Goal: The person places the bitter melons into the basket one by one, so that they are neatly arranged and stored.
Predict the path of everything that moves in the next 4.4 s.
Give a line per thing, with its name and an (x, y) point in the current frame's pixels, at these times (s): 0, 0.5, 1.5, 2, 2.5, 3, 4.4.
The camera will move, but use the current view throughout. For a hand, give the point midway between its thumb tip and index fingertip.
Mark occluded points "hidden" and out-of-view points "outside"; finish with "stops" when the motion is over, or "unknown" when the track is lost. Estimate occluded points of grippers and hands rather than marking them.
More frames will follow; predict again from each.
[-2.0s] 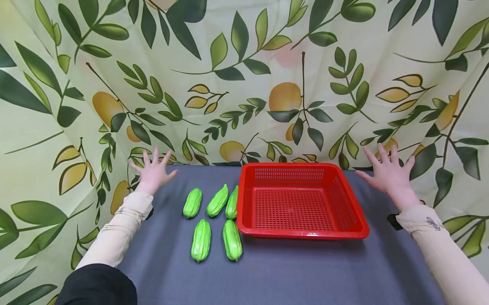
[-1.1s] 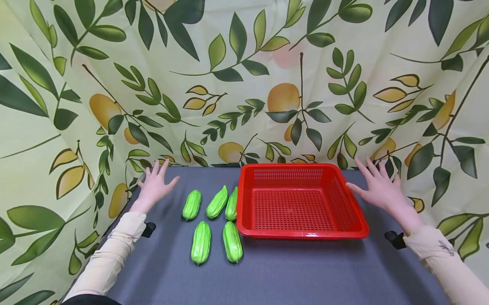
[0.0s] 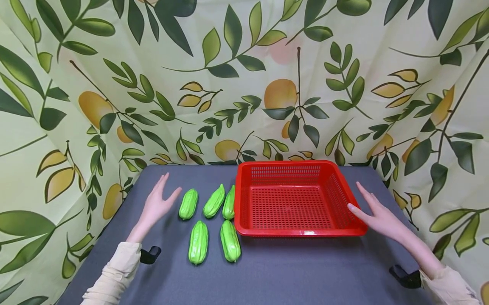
green bitter melon: (198, 242) (198, 242) (198, 242) (198, 242) (199, 242) (199, 242) (197, 229)
left hand: (173, 182) (177, 189) (187, 220) (191, 236) (198, 242) (199, 245) (196, 230)
right hand: (358, 196) (357, 207) (360, 215) (359, 218) stops

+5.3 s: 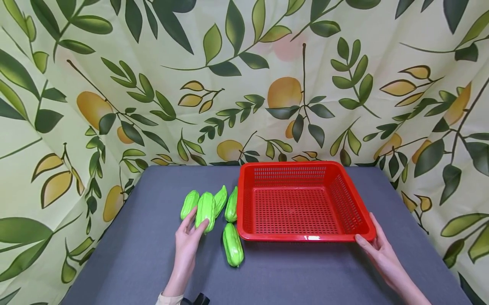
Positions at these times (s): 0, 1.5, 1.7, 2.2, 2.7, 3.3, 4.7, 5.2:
green bitter melon: (206, 213) (238, 181) (243, 177) (254, 175) (265, 172) (263, 186) (262, 196) (262, 198)
left hand: (203, 215) (238, 178) (243, 174) (256, 170) (268, 168) (267, 182) (268, 196) (267, 201)

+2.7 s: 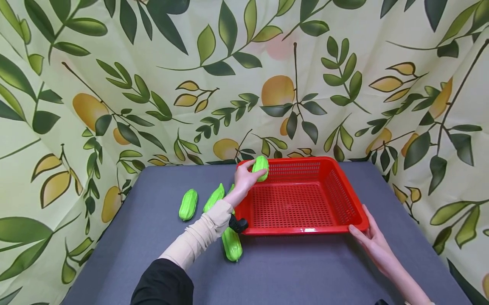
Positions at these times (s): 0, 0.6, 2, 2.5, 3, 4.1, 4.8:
green bitter melon: (261, 169) (259, 182) (258, 192) (258, 194) (257, 200) stops
left hand: (264, 165) (263, 178) (264, 192) (263, 197) (263, 199) (261, 178) (253, 176)

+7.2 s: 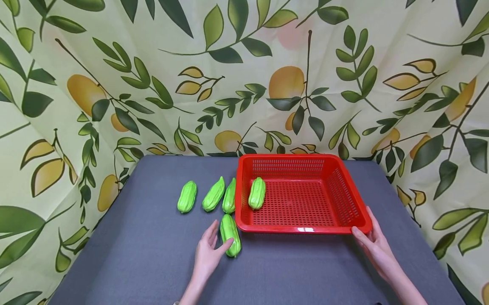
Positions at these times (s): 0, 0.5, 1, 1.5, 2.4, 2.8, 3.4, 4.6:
green bitter melon: (230, 236) (230, 236) (229, 235) (229, 237) (217, 230) (216, 222) (226, 202) (252, 169)
left hand: (226, 232) (229, 236) (231, 236) (229, 239) (216, 230) (215, 222) (224, 203) (253, 165)

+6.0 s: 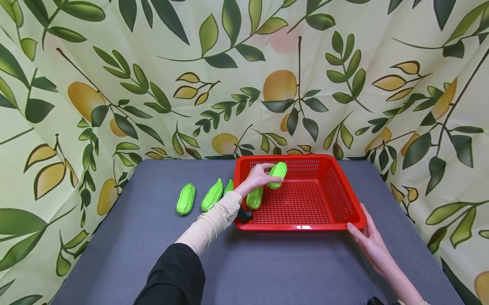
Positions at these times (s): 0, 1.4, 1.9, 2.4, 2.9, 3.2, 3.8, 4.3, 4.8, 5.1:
green bitter melon: (277, 175) (269, 190) stops
left hand: (282, 173) (274, 193) (275, 194) (273, 187) (279, 172) (278, 171) (262, 171) (240, 179) (209, 176) (194, 182)

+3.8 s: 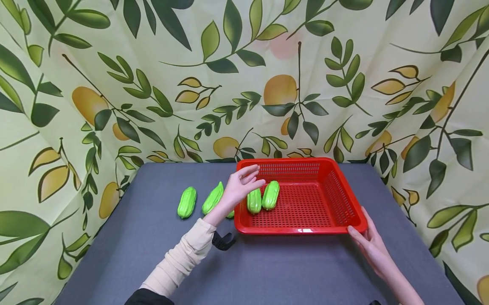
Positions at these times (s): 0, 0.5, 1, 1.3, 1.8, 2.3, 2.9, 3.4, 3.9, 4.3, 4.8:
green bitter melon: (187, 202) (187, 202) (187, 202) (187, 202) (187, 202) (187, 202) (187, 201) (187, 201) (188, 201) (189, 195) (197, 189)
left hand: (263, 174) (241, 181) (211, 179) (195, 185) (180, 195) (180, 204) (185, 206) (185, 205) (186, 205) (188, 199) (196, 194)

